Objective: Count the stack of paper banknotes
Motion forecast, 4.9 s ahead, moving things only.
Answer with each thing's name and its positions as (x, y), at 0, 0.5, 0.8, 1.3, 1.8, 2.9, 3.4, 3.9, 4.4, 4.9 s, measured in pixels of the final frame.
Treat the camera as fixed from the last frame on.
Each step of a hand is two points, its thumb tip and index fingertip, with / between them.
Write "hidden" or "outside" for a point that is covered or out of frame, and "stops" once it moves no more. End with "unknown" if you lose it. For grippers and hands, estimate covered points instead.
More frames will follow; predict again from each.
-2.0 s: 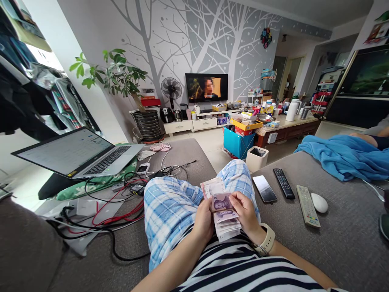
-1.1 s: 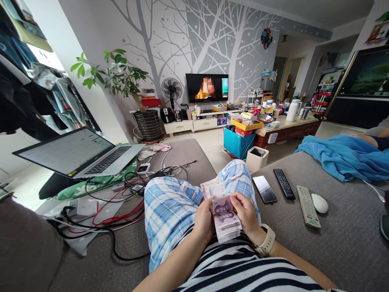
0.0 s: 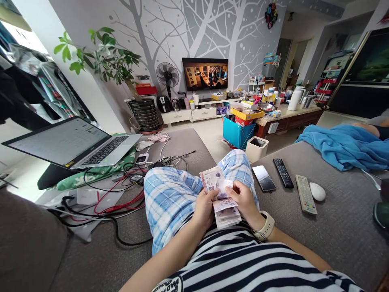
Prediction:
right hand: (226, 188)/(232, 194) (227, 187)/(229, 193) (229, 186)/(228, 193) (228, 187)/(227, 193) (228, 187)/(228, 194) (222, 192)/(229, 196) (224, 190)/(231, 184) (226, 187)/(231, 195) (225, 188)/(228, 194) (227, 187)/(228, 193)

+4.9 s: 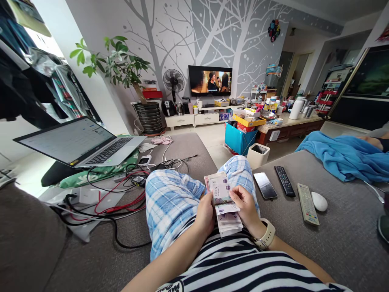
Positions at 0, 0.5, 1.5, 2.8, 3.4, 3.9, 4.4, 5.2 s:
right hand: (230, 192)/(231, 197) (229, 192)/(230, 198) (231, 192)/(229, 200) (231, 194)/(231, 205) (226, 198)/(230, 206) (225, 196)/(233, 193) (228, 192)/(233, 201) (231, 193)/(229, 200)

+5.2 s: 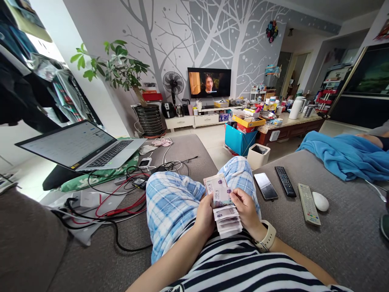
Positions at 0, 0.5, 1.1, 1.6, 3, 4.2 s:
right hand: (231, 194)/(230, 201) (231, 194)/(230, 202) (232, 194)/(231, 202) (231, 194)/(232, 205) (226, 196)/(232, 190) (226, 197)/(227, 199)

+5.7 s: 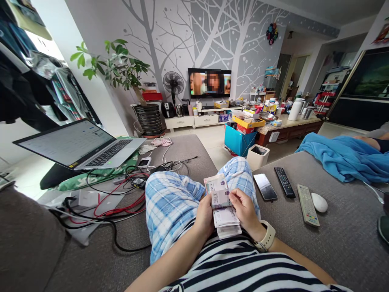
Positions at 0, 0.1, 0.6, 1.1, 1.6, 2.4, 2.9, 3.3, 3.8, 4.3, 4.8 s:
right hand: (230, 194)/(229, 202) (230, 194)/(229, 202) (230, 194)/(228, 203) (229, 195)/(229, 203) (228, 196)/(228, 204) (227, 196)/(227, 204) (228, 196)/(229, 204) (228, 196)/(229, 205) (228, 196)/(229, 207) (225, 199)/(232, 194) (228, 195)/(233, 202)

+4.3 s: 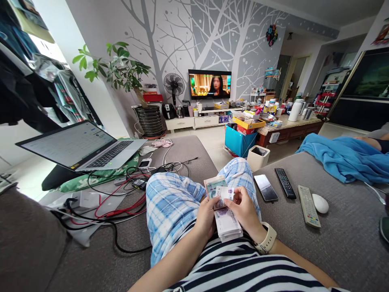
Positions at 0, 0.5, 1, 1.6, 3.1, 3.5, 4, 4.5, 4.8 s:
right hand: (225, 200)/(233, 195) (229, 196)/(233, 203) (229, 196)/(229, 203) (230, 195)/(228, 202) (232, 195)/(231, 203) (232, 194)/(231, 204) (226, 198)/(234, 192) (226, 197)/(230, 199) (228, 196)/(230, 200)

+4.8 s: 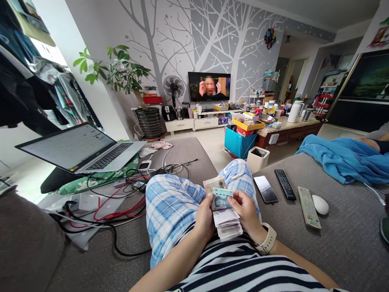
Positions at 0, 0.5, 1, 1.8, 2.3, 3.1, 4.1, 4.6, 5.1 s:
left hand: (215, 194)/(219, 192) (218, 195)/(222, 191) (217, 194)/(222, 192) (217, 195)/(221, 192) (218, 196)/(219, 194) (222, 199)/(220, 194) (217, 194)/(220, 193) (218, 196)/(220, 193) (221, 199)/(220, 193)
right hand: (228, 197)/(230, 201) (231, 196)/(230, 204) (229, 198)/(228, 205) (231, 198)/(231, 205) (227, 200)/(231, 208) (229, 199)/(232, 190) (232, 197)/(231, 206) (234, 195)/(232, 207) (226, 199)/(231, 198)

